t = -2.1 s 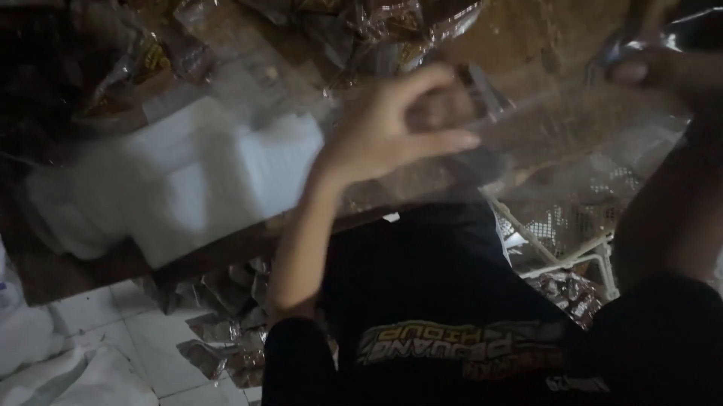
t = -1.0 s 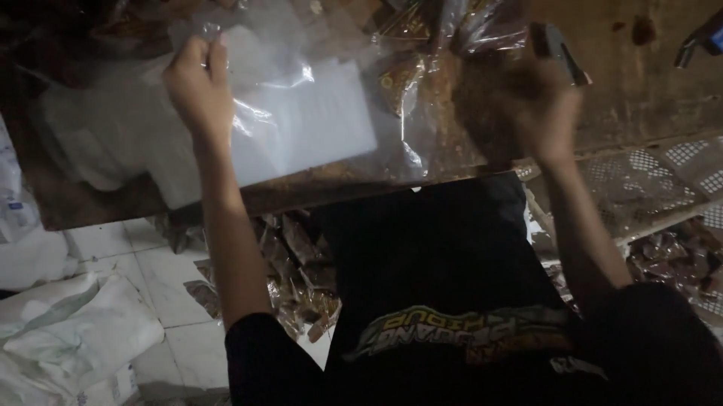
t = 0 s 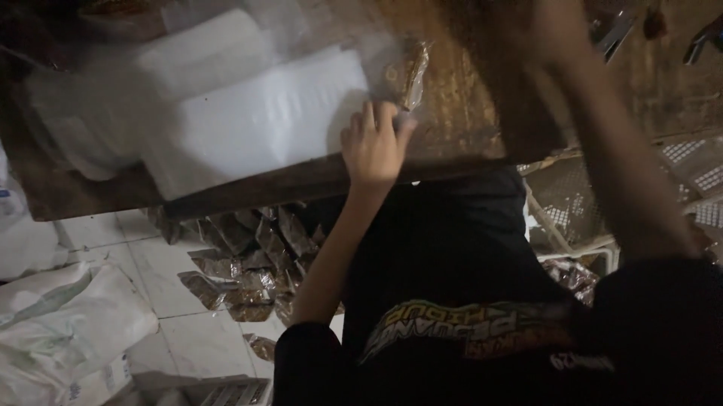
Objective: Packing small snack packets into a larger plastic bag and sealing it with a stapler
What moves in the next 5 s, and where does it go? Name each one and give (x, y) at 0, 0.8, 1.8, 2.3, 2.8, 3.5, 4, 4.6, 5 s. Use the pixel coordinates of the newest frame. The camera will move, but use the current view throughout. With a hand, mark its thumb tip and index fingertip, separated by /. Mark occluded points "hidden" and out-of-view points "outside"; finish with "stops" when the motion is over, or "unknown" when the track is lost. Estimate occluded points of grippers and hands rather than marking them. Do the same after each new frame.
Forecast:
clear plastic bag: (305, 90) (306, 78) (338, 60) (348, 63) (368, 54) (375, 62) (389, 36) (410, 64) (374, 52)
triangular brown snack packet: hidden hidden (552, 27) (524, 94) (516, 95) (461, 101) (445, 90) (426, 77) (414, 68)
triangular brown snack packet: hidden hidden hidden hidden hidden hidden outside (508, 77) (502, 142)
bunch of brown snack packets: hidden (573, 20) outside stops
left hand: (414, 125)/(391, 118) (328, 76)/(326, 105) (432, 116)/(416, 117) (429, 139)/(424, 126) (438, 129)/(436, 119) (447, 139)/(442, 135) (474, 44)/(456, 43) (476, 71)/(475, 50) (462, 129)/(455, 73)

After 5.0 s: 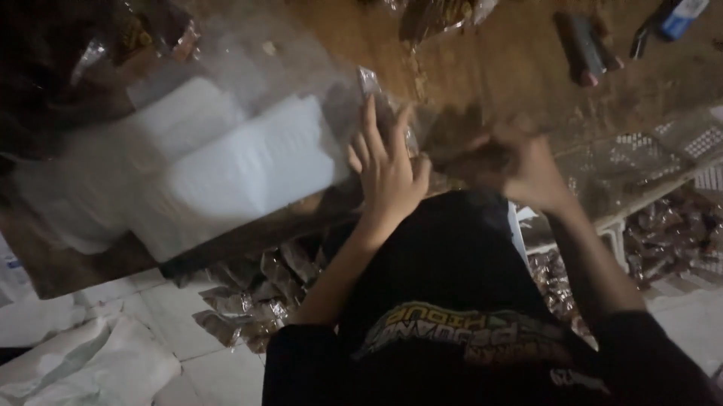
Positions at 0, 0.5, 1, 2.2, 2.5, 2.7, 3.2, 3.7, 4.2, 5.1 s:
clear plastic bag: (328, 101) (333, 103) (313, 95) (333, 88) (333, 88) (333, 88) (334, 79) (339, 84) (347, 94) (347, 103)
triangular brown snack packet: (371, 107) (378, 119) (352, 109) (354, 107) (354, 107) (352, 103) (345, 95) (343, 96) (341, 94) (334, 105)
triangular brown snack packet: (469, 161) (434, 166) (396, 136) (383, 107) (383, 107) (383, 104) (384, 98) (375, 92) (372, 96) (366, 105)
triangular brown snack packet: hidden hidden hidden (465, 9) (447, 71) (486, 52) (490, 99) (415, 116) (405, 117) (398, 126)
triangular brown snack packet: hidden hidden hidden hidden hidden hidden outside outside outside (485, 82)
left hand: (426, 158)/(407, 110) (439, 184)/(431, 126) (399, 148)/(397, 133) outside outside (431, 45)/(440, 2) (420, 165)/(413, 139) (426, 157)/(422, 150) (435, 104)/(422, 88) (474, 132)/(460, 95)
right hand: (457, 161)/(469, 127) (436, 150)/(431, 140) (428, 145)/(428, 144) (455, 22)/outside (430, 73)/(444, 43) (475, 37)/(458, 30) (458, 130)/(498, 73) (427, 135)/(425, 133) (470, 68)/(468, 66) (479, 75)/(481, 54)

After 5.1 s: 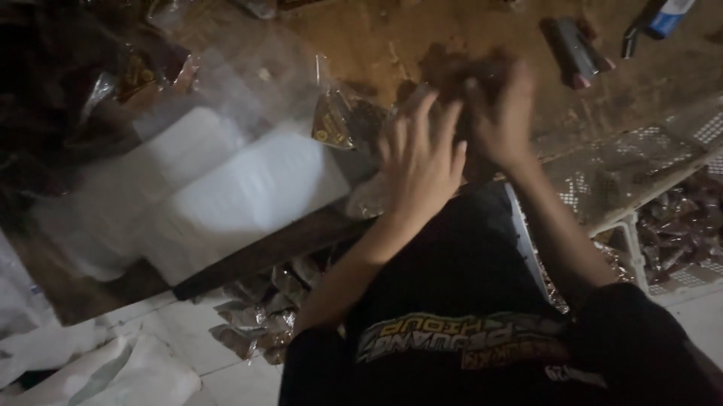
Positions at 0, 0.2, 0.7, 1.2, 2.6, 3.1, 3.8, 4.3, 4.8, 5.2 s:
clear plastic bag: (345, 118) (349, 115) (342, 101) (342, 97) (347, 86) (347, 86) (341, 98) (346, 102) (353, 101) (355, 98)
triangular brown snack packet: (332, 121) (339, 119) (335, 109) (318, 92) (303, 73) (303, 73) (297, 74) (303, 78) (296, 82) (308, 80)
triangular brown snack packet: (364, 118) (370, 112) (363, 101) (349, 86) (336, 70) (336, 70) (327, 70) (333, 75) (326, 76) (336, 74)
triangular brown snack packet: (397, 136) (395, 138) (394, 121) (380, 113) hidden hidden (359, 106) (362, 114) (359, 106) (365, 105)
triangular brown snack packet: (480, 90) (488, 97) (493, 118) (431, 146) (414, 111) (414, 111) (404, 116) (402, 119) (399, 102) (397, 101)
triangular brown snack packet: hidden hidden hidden hidden outside (499, 16) (443, 172) (431, 145) (431, 124) hidden
left hand: (472, 140)/(455, 105) (460, 113)/(459, 101) (425, 148)/(408, 119) (446, 161)/(432, 133) (437, 8)/outside outside (426, 167)/(425, 161) (434, 172)/(430, 170) (473, 151)/(448, 151) (472, 164)/(463, 132)
right hand: (474, 83)/(475, 63) (501, 97)/(499, 72) (485, 142)/(515, 94) (445, 119)/(441, 102) outside (470, 44)/(498, 0) (459, 196)/(437, 157) (454, 144)/(446, 154) (462, 145)/(459, 139) (469, 138)/(456, 158)

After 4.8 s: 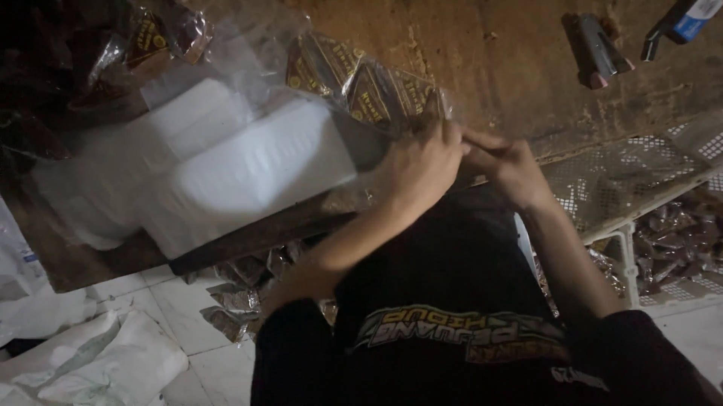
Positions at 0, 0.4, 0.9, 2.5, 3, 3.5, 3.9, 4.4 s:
clear plastic bag: (361, 90) (364, 87) (493, 76) (517, 166) (534, 168) (526, 181) (497, 194) (502, 156)
left hand: (479, 148)/(454, 146) (478, 160)/(471, 127) (509, 126)/(492, 52) (535, 207)/(477, 152) (511, 204)/(495, 142) (497, 205)/(481, 173) (484, 210)/(458, 167) (518, 158)/(500, 158)
right hand: (468, 141)/(464, 135) (476, 134)/(461, 154) outside (543, 149)/(548, 131) unknown

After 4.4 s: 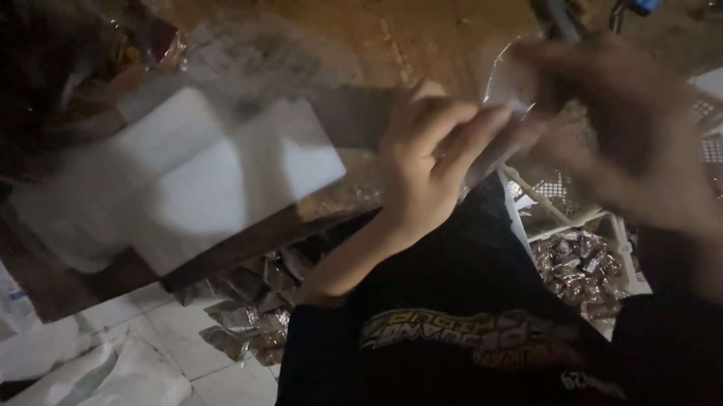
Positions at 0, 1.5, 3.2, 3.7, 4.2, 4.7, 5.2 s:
clear plastic bag: hidden hidden hidden (276, 86) (279, 85) (307, 116) (308, 108)
bunch of brown snack packets: hidden hidden outside outside outside (439, 57) (439, 57)
triangular brown snack packet: hidden hidden hidden hidden hidden (536, 61) (441, 99)
left hand: (507, 129)/(490, 133) (488, 110)/(477, 102) (289, 186)/(276, 178) (374, 114)/(357, 113) (366, 105)/(356, 109) (410, 94)/(396, 65) (375, 138)/(366, 146)
right hand: (529, 134)/(529, 89) outside unknown

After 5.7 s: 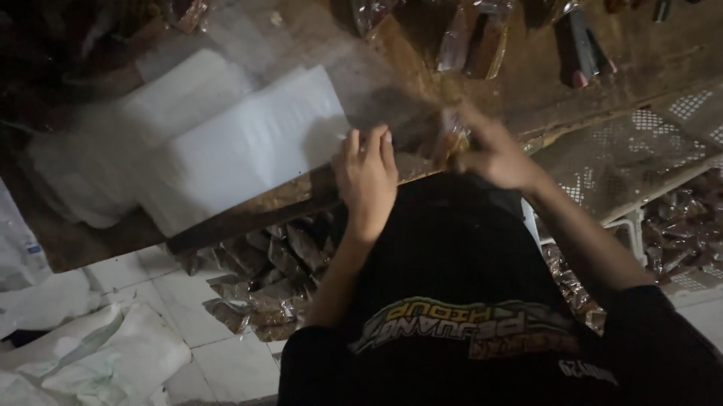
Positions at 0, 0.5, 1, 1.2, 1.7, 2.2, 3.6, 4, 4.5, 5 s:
clear plastic bag: (328, 79) (329, 78) (339, 87) (339, 87) (333, 79) (324, 81) (337, 98) (340, 69) (347, 80) (345, 82)
triangular brown snack packet: (451, 140) (403, 108) (393, 101) (393, 101) (387, 92) (376, 92) hidden (354, 69) (355, 89) (323, 81)
triangular brown snack packet: (488, 47) (488, 47) (502, 66) (483, 68) (454, 107) (417, 111) hidden (392, 78) (388, 87) (356, 81)
triangular brown snack packet: hidden hidden hidden hidden hidden hidden (460, 92) (464, 73) (443, 121) (436, 122)
left hand: (386, 137)/(388, 133) (419, 154)/(417, 138) (483, 77)/(487, 58) (469, 112)/(474, 108) (443, 134)/(410, 84) (424, 123)/(388, 78) (411, 92)/(453, 39) (422, 122)/(421, 72) (422, 134)/(416, 128) (437, 131)/(431, 118)
right hand: (440, 155)/(436, 111) (420, 121)/(418, 109) (516, 59)/(498, 34) (470, 65)/(476, 61) (433, 136)/(447, 92) (440, 115)/(424, 87) (456, 120)/(433, 77) (450, 96)/(472, 33) (439, 112)/(436, 121) (428, 133)/(418, 109)

